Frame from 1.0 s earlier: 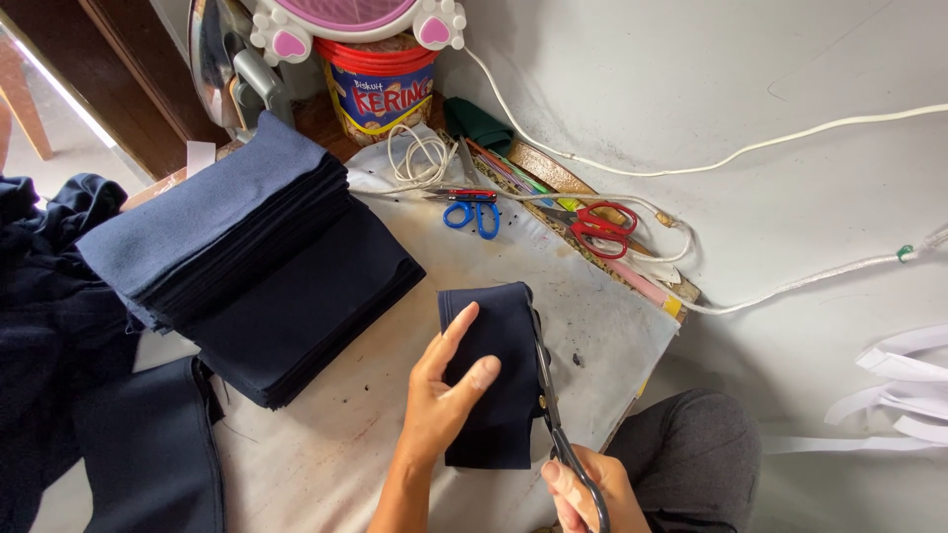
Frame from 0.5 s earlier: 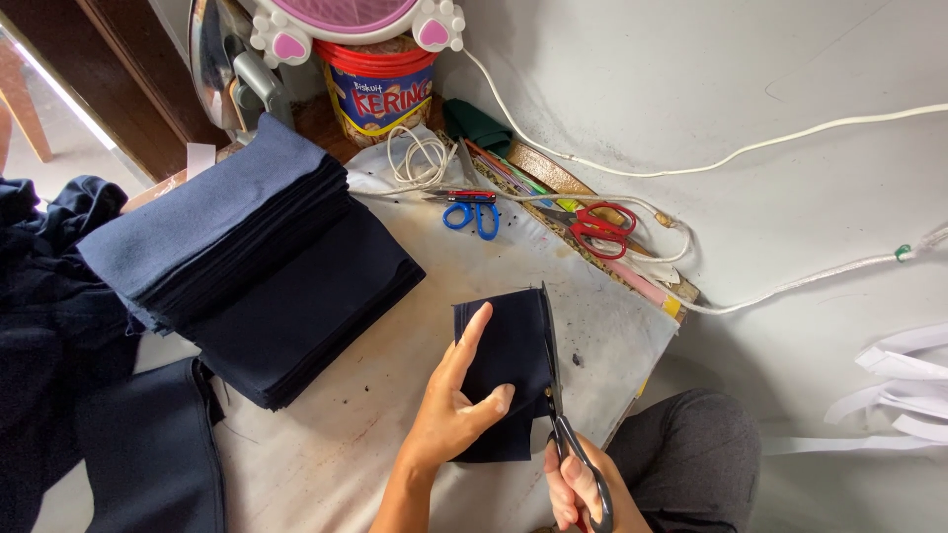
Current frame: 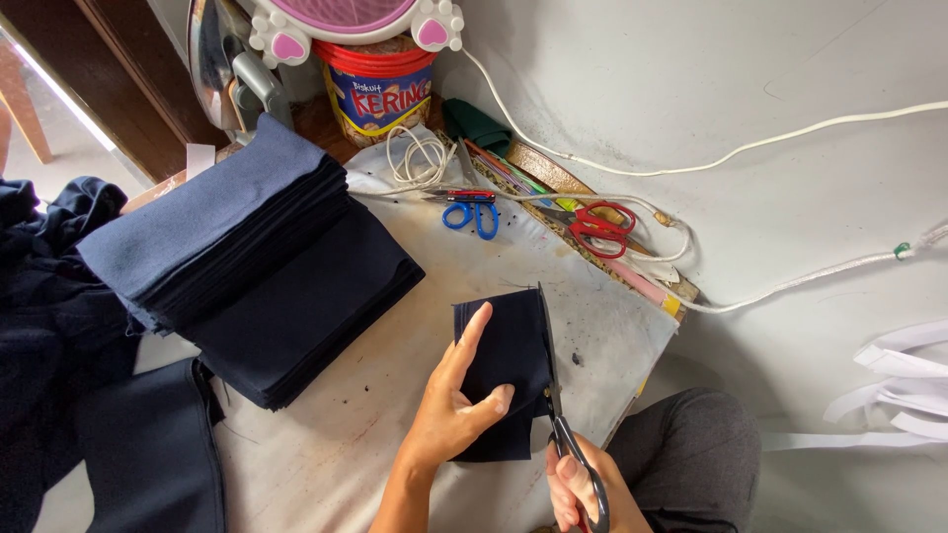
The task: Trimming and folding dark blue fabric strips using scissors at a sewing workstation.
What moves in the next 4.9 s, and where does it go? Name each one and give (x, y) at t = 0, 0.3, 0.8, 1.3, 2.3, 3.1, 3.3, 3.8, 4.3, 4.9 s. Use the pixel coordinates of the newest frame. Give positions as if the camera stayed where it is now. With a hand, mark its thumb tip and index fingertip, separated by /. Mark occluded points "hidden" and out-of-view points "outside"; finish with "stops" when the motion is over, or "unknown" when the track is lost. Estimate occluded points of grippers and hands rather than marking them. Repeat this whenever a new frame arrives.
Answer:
large black tailor scissors: (557, 409) (557, 408) (563, 396) (561, 395) (595, 293) stops
dark blue shaped fabric piece: (504, 367) (502, 367) (514, 372) (512, 373) (443, 347) (439, 344) (440, 348) (504, 409) (503, 391) (509, 398)
left hand: (499, 393)/(491, 309) (497, 392)/(488, 309) (505, 399)/(501, 316) (505, 399)/(499, 315) (440, 350)/(369, 287) (427, 346)/(370, 287) (426, 349)/(368, 290) (463, 378)/(502, 332) (489, 367)/(508, 329) (501, 370)/(524, 344)
right hand: (559, 454)/(544, 475) (545, 449)/(561, 483) (571, 431)/(545, 454) (551, 428)/(561, 468) (565, 426)/(564, 427) (566, 449)/(545, 436) (556, 412)/(550, 406) (581, 382)/(580, 384) (540, 381)/(540, 385) (529, 356)/(530, 353)

